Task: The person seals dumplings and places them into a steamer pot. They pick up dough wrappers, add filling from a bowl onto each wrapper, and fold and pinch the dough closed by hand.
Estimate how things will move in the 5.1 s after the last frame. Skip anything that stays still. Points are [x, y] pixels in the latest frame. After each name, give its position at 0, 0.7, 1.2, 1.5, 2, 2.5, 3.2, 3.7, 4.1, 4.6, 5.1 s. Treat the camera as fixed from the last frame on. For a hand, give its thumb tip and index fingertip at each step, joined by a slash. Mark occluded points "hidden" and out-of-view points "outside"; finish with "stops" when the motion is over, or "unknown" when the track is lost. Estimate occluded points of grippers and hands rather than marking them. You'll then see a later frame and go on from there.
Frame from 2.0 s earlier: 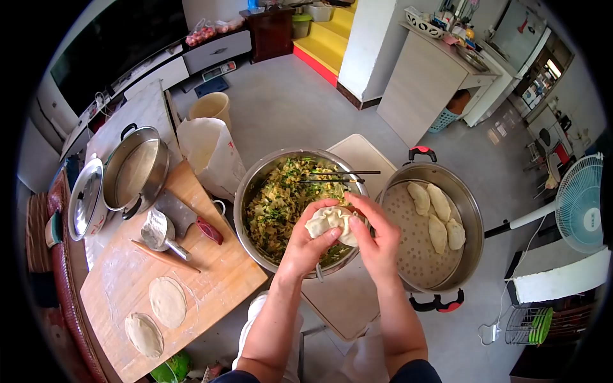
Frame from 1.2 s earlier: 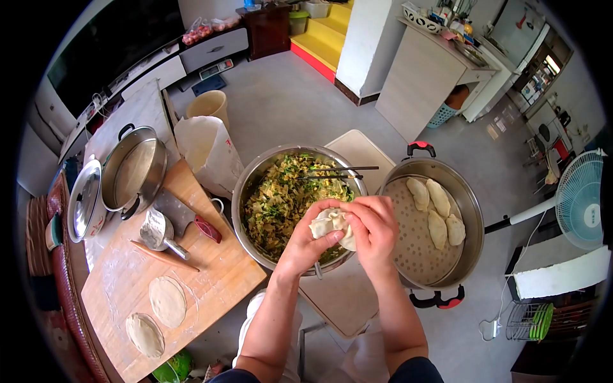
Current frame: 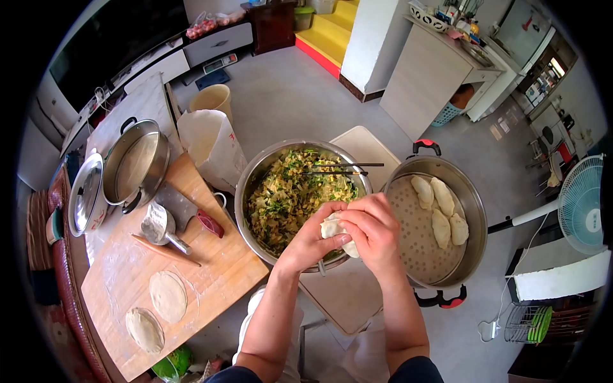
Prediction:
pleated white dumpling: [337, 231] [339, 240] [342, 228] [330, 207] [327, 204] [327, 203] [348, 217] [367, 226] [386, 236] [401, 192] [399, 187]
left hand: [352, 236]/[349, 209] [349, 244]/[351, 211] [345, 231]/[343, 206] [336, 215]/[327, 185] [326, 209]/[317, 183] [326, 208]/[318, 184] [348, 218]/[340, 197] [380, 235]/[369, 205] [375, 233]/[374, 201] [314, 197]/[309, 175] [318, 197]/[311, 175]
right hand: [345, 221]/[345, 214] [339, 229]/[338, 221] [358, 214]/[357, 193] [359, 209]/[363, 196] [373, 208]/[374, 197] [372, 208]/[371, 196] [349, 238]/[355, 192] [361, 238]/[360, 207] [388, 239]/[384, 218] [402, 199]/[411, 182] [401, 197]/[407, 185]

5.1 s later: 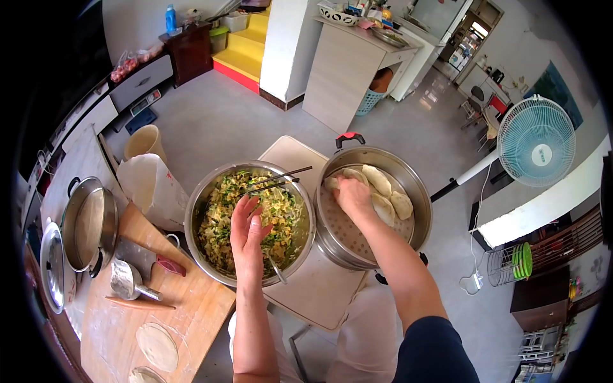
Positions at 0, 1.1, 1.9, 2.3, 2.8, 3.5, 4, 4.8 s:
pleated white dumpling: [332, 184] [341, 187] [343, 195] stops
round dough wrapper: [157, 347] [157, 347] [157, 347] [158, 346] [157, 346] [156, 354] [167, 343] [150, 334]
left hand: [255, 215]/[245, 196] [151, 266]/[139, 242] [143, 345]/[141, 343] [147, 348]/[142, 345] [137, 342]/[138, 342] [143, 349]/[147, 345] [141, 346]/[144, 345] [134, 340]/[134, 312]
right hand: [337, 192]/[339, 179] [343, 194]/[342, 177] [332, 274]/[323, 262] [283, 312]/[273, 303] [183, 366]/[176, 362] [150, 346]/[154, 344] [175, 329]/[166, 327] [207, 337]/[196, 330]

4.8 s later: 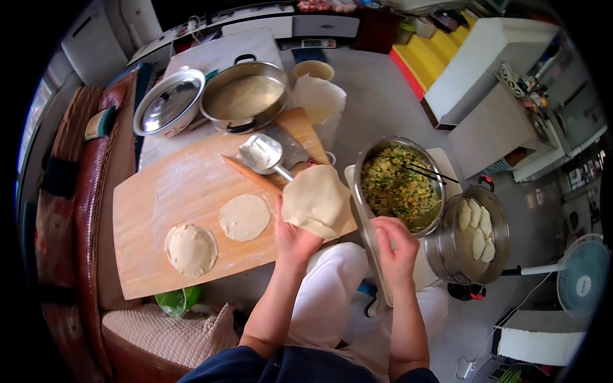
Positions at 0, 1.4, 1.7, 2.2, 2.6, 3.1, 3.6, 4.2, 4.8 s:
round dough wrapper: [315, 200] [340, 223] [352, 204] [374, 176] [360, 165] [366, 165] stops
metal spoon: [402, 227] [402, 227] [402, 227] [402, 227] [402, 219] [410, 179] [399, 194] [398, 189] [401, 182]
left hand: [282, 195]/[309, 176] [329, 209]/[344, 198] [342, 199]/[354, 182] [349, 163]/[362, 152] [334, 160]/[347, 149] [342, 157]/[356, 150] [341, 157]/[354, 150] [344, 156]/[357, 150] [346, 154]/[358, 147]
right hand: [377, 229]/[378, 218] [360, 223]/[357, 217] [373, 229]/[379, 199] [416, 227]/[411, 219] [402, 221]/[401, 220] [416, 181]/[414, 177] [404, 191]/[398, 191] [409, 191]/[403, 189] [415, 188]/[409, 183]

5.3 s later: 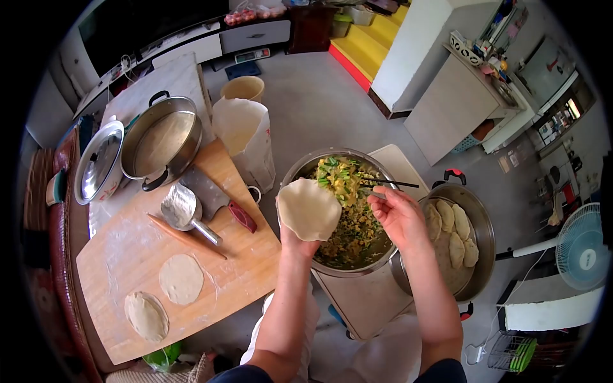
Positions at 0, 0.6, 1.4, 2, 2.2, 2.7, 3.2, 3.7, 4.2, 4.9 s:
round dough wrapper: [308, 210] [315, 209] [310, 209] [287, 206] [285, 206] [310, 208] [307, 208] [319, 212] [346, 219] [347, 220]
metal spoon: [359, 188] [334, 213] [340, 218] [353, 217] [348, 214] [340, 214] [353, 206] [347, 251] [350, 262] [350, 262]
left hand: [284, 193]/[303, 181] [285, 192]/[307, 177] [283, 190]/[300, 176] [256, 192]/[275, 175] [254, 192]/[273, 175] [277, 192]/[302, 176] [275, 192]/[298, 176] [288, 192]/[312, 178] [317, 197]/[345, 186] [322, 199]/[348, 186]
right hand: [391, 192]/[376, 188] [348, 242]/[343, 230] [358, 237]/[355, 226] [359, 214]/[352, 215] [369, 213]/[361, 213] [354, 230]/[352, 218] [371, 230]/[369, 221] [366, 259]/[355, 246] [364, 244]/[365, 238] [381, 242]/[389, 219]

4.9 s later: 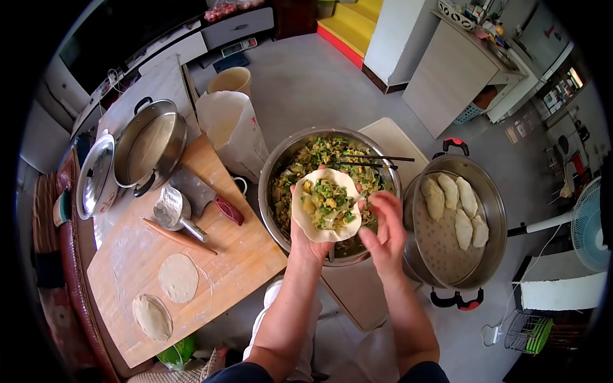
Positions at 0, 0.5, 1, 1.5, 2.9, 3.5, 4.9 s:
round dough wrapper: [327, 205] [325, 204] [338, 209] [337, 212] [341, 223] stops
left hand: [296, 184]/[325, 166] [297, 184]/[322, 168] [321, 186]/[343, 174] [327, 188]/[345, 176] [330, 202]/[347, 204] [337, 204]/[353, 206] [331, 198]/[351, 202]
right hand: [364, 228]/[372, 201] [346, 238]/[351, 219] [354, 225]/[359, 220] [351, 224]/[357, 219] [352, 224]/[361, 212] stops

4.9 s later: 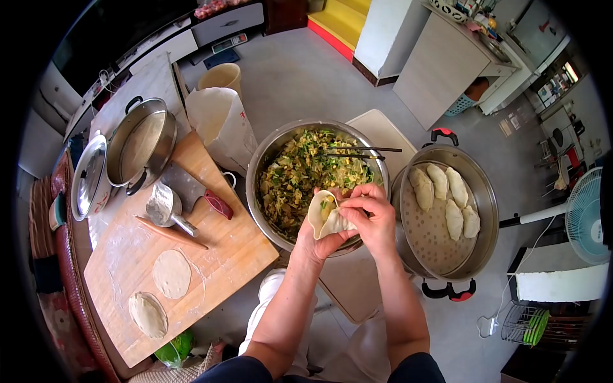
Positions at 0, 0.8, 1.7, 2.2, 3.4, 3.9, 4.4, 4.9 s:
round dough wrapper: [329, 215] [335, 213] [350, 215] [370, 214] [372, 212] [374, 213] [363, 202] [350, 203]
left hand: [316, 189]/[336, 193] [317, 189]/[328, 193] [320, 182]/[344, 185] [344, 212]/[360, 200] [357, 207]/[356, 199] [360, 207]/[358, 196] [331, 202]/[333, 180] [325, 204]/[325, 184]
right hand: [342, 215]/[344, 205] [337, 236]/[345, 178] [354, 226]/[344, 185] [385, 222]/[367, 187] [373, 216]/[363, 189] [370, 216]/[361, 189] [379, 209]/[368, 182] [369, 206]/[350, 181]

